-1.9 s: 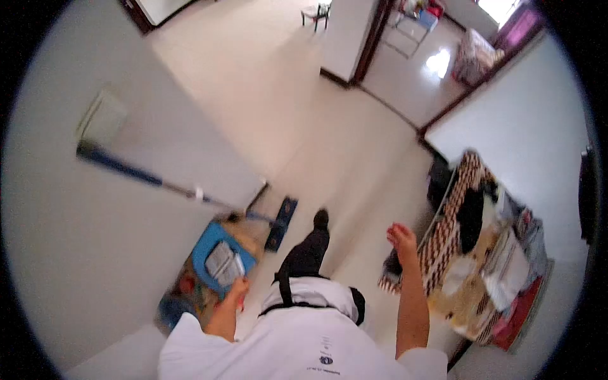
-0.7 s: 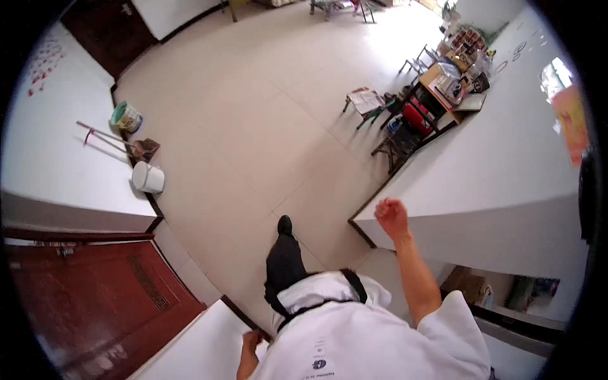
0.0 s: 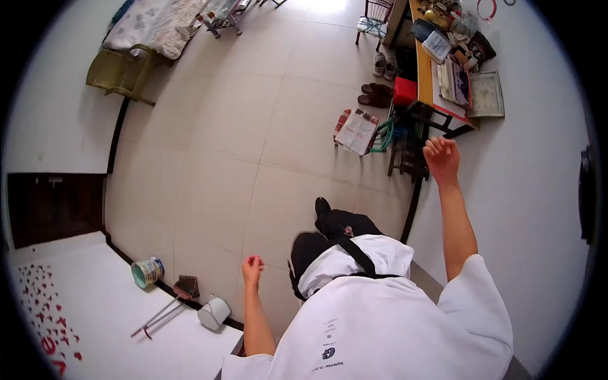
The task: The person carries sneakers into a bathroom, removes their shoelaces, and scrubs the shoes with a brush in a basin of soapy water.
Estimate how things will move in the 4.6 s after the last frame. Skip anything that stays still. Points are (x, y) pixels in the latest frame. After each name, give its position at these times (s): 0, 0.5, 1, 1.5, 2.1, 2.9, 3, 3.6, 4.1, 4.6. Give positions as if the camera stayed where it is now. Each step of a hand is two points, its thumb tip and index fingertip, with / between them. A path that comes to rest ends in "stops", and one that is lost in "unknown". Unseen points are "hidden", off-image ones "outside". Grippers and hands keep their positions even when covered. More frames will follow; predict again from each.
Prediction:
gray sneaker with red insole: (379, 65) (379, 65) (379, 65) (381, 68) (361, 36) (314, 88) (318, 108) (370, 296) (415, 357) (447, 368)
gray sneaker with red insole: (390, 68) (390, 68) (390, 68) (392, 71) (377, 39) (307, 112) (303, 135) (342, 314) (394, 370) outside
left hand: (255, 258)/(257, 259) (242, 162)/(243, 166) (262, 17)/(262, 19) (310, 21)/(309, 23) outside (298, 95)/(297, 104) (293, 118)/(294, 124) (347, 283)/(350, 278) (400, 359)/(404, 351) (436, 375)/(439, 369)
right hand: (444, 139)/(442, 148) (391, 21)/(391, 26) (386, 24)/(384, 25) (384, 74)/(386, 75) (368, 40)/(369, 40) (272, 83)/(276, 86) (263, 103)/(271, 105) (342, 304)/(343, 314) (393, 377)/(392, 378) outside

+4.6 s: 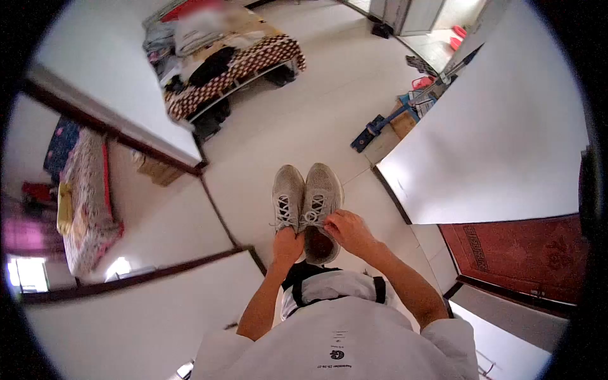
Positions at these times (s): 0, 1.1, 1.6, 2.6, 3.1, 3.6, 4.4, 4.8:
gray sneaker with red insole: (288, 199) outside outside outside outside outside stops
gray sneaker with red insole: (321, 209) outside outside outside outside outside outside outside
left hand: (303, 235)/(294, 240) outside outside outside outside outside outside outside
right hand: (327, 230)/(330, 225) outside outside outside outside (434, 12)/(434, 14) outside outside

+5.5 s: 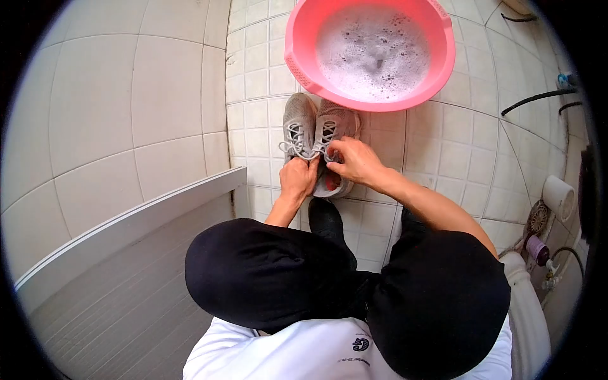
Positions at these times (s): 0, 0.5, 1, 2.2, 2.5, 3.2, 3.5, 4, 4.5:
gray sneaker with red insole: (298, 130) (302, 134) (309, 133) (310, 148) (303, 140) (308, 139) (306, 144) (313, 140) (329, 147)
gray sneaker with red insole: (334, 141) (335, 161) (345, 151) (367, 174) stops
left hand: (317, 155)/(310, 161) (322, 159)/(313, 167) (320, 163)/(312, 169) (299, 167)/(298, 156) (298, 163)/(297, 149) (289, 164)/(289, 148) (238, 151)/(226, 147) (300, 157)/(293, 150) (313, 162)/(308, 149)
right hand: (331, 160)/(334, 150) (320, 137)/(314, 130) (363, 170)/(367, 165) (305, 118)/(305, 131) (307, 125)/(303, 127) (319, 178)/(324, 170) (329, 124)/(328, 111) (335, 157)/(336, 148) (344, 163)/(346, 147)

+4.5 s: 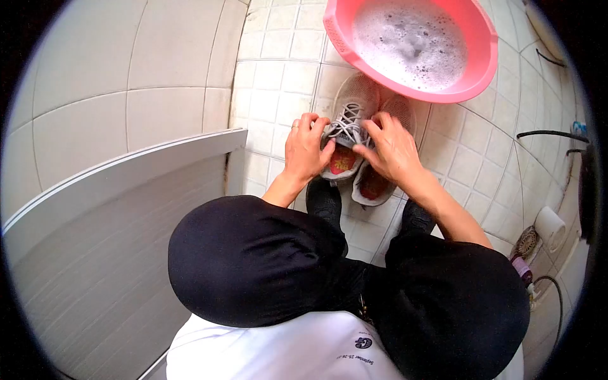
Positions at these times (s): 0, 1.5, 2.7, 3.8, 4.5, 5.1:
left hand: (327, 137)/(326, 121) (326, 128)/(325, 122) (340, 128)/(340, 121) (346, 123)/(349, 115) (333, 108)/(333, 100) (348, 113)/(349, 103)
right hand: (364, 145)/(370, 129) (370, 140)/(372, 135) (366, 121)/(366, 116) (362, 123)/(361, 116) (370, 111)/(367, 106) (371, 117)/(366, 110)

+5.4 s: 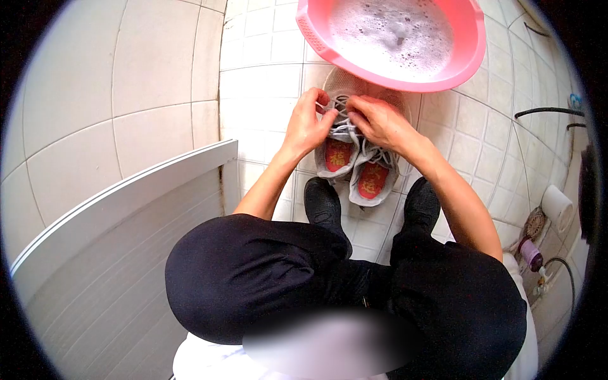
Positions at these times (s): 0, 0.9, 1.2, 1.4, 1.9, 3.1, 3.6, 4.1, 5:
gray sneaker with red insole: (339, 128) (341, 120) (343, 120) (344, 120) (327, 118) (320, 114) stops
left hand: (332, 112)/(326, 101) (338, 152)/(338, 148) (334, 142)/(333, 140) (325, 134)/(325, 131) (300, 92)/(295, 92) (366, 158)/(366, 136) (371, 155)/(371, 136) (375, 148)/(380, 140) (367, 154)/(363, 127)
right hand: (350, 117)/(350, 109) (361, 132)/(369, 117) (360, 169)/(363, 157) (348, 173)/(345, 152) (342, 185)/(340, 180) (400, 155)/(400, 144) (392, 149)/(394, 146) (394, 146)/(395, 144) (389, 149)/(390, 145)

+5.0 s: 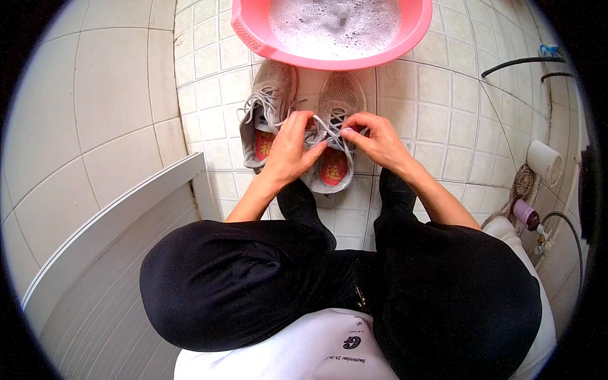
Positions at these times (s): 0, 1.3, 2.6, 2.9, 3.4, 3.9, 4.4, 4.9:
gray sneaker with red insole: (267, 111) (267, 111) (267, 111) (267, 111) (267, 111) (268, 113) (231, 115) (224, 119)
gray sneaker with red insole: (336, 133) (333, 130) (336, 129) (340, 128) (348, 128) (367, 126) (367, 126) (363, 121)
left hand: (323, 143)/(314, 117) (319, 139)/(312, 123) (321, 124)/(318, 119) (335, 131)/(334, 119) (312, 147)/(317, 127) (276, 147)/(262, 127) (239, 149)/(229, 134) (346, 149)/(350, 146)
right hand: (345, 134)/(346, 129) (342, 147)/(358, 115) (356, 141)/(364, 132) (348, 133)/(355, 120) (361, 130)/(357, 128) (449, 83)/(448, 77) unknown

